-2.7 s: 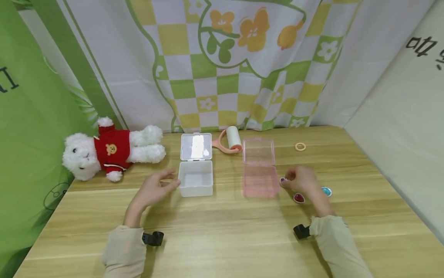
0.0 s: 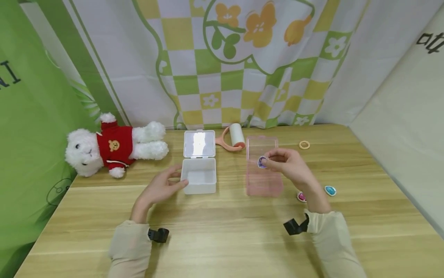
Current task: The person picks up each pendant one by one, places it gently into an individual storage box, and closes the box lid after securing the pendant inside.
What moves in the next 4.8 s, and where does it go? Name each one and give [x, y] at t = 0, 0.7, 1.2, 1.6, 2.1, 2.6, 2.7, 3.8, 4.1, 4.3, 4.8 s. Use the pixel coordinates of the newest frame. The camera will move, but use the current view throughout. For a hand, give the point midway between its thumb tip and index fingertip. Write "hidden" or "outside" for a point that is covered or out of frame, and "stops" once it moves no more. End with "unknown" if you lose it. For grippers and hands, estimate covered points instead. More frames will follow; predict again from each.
purple gem pendant: [263, 162] [227, 162] [211, 162] [200, 165] [190, 171] [190, 176] [190, 176] hidden hidden hidden hidden
right hand: [265, 161] [231, 161] [213, 161] [203, 164] [194, 170] [194, 174] [194, 175] [195, 174] [196, 167] [206, 165] [249, 164]

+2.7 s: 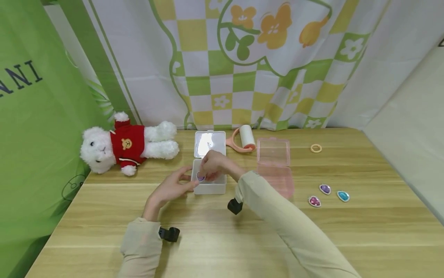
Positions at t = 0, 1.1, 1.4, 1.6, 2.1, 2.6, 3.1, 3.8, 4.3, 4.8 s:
right hand: [205, 175] [205, 174] [207, 167] [217, 166] [260, 166] [281, 172] [298, 178] [316, 191] [315, 197] [313, 200]

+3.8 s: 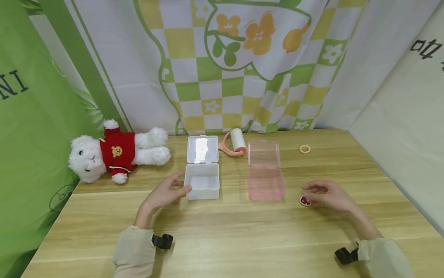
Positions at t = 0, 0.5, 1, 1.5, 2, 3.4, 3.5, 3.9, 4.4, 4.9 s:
magenta gem pendant: [305, 201] [304, 201] [305, 200] [306, 198] [304, 195] [255, 168] [251, 166] [236, 163] [218, 162] [202, 171]
right hand: [306, 190] [306, 197] [304, 199] [304, 198] [305, 193] [255, 168] [251, 167] [238, 163] [220, 163] [205, 171]

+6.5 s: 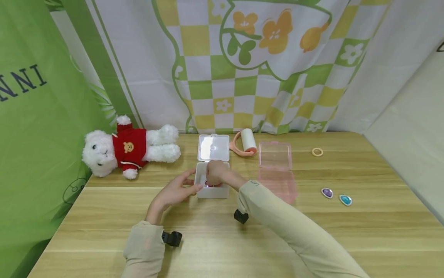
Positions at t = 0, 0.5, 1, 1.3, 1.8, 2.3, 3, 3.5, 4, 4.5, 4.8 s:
left hand: [203, 176] [202, 176] [202, 176] [202, 176] [201, 167] [259, 173] [264, 179] [266, 182] stops
right hand: [213, 181] [212, 174] [221, 162] [235, 169] [276, 174] [313, 168] [330, 180] [334, 180] [333, 183] [330, 189] [327, 192]

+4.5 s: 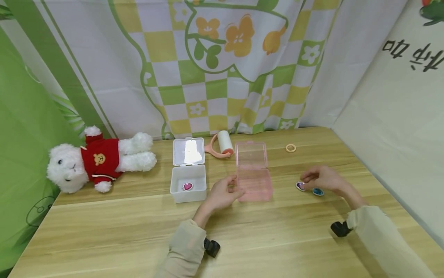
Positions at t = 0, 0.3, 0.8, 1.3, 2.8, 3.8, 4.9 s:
purple gem pendant: [300, 186] [301, 185] [300, 183] [293, 176] [260, 169] [243, 183] [246, 188]
right hand: [303, 182] [301, 185] [300, 182] [294, 173] [262, 167] [246, 183] [250, 184]

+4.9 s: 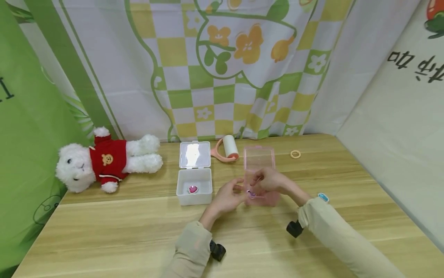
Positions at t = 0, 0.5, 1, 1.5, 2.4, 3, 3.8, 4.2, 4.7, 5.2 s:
turquoise gem pendant: [323, 198] [323, 198] [323, 198] [323, 198] [323, 198] [322, 198] [317, 193] [307, 180] [289, 170] [269, 168]
right hand: [255, 188] [261, 182] [280, 176] [304, 178] [324, 184] [322, 193] [318, 191] [310, 177] [291, 167] [271, 165]

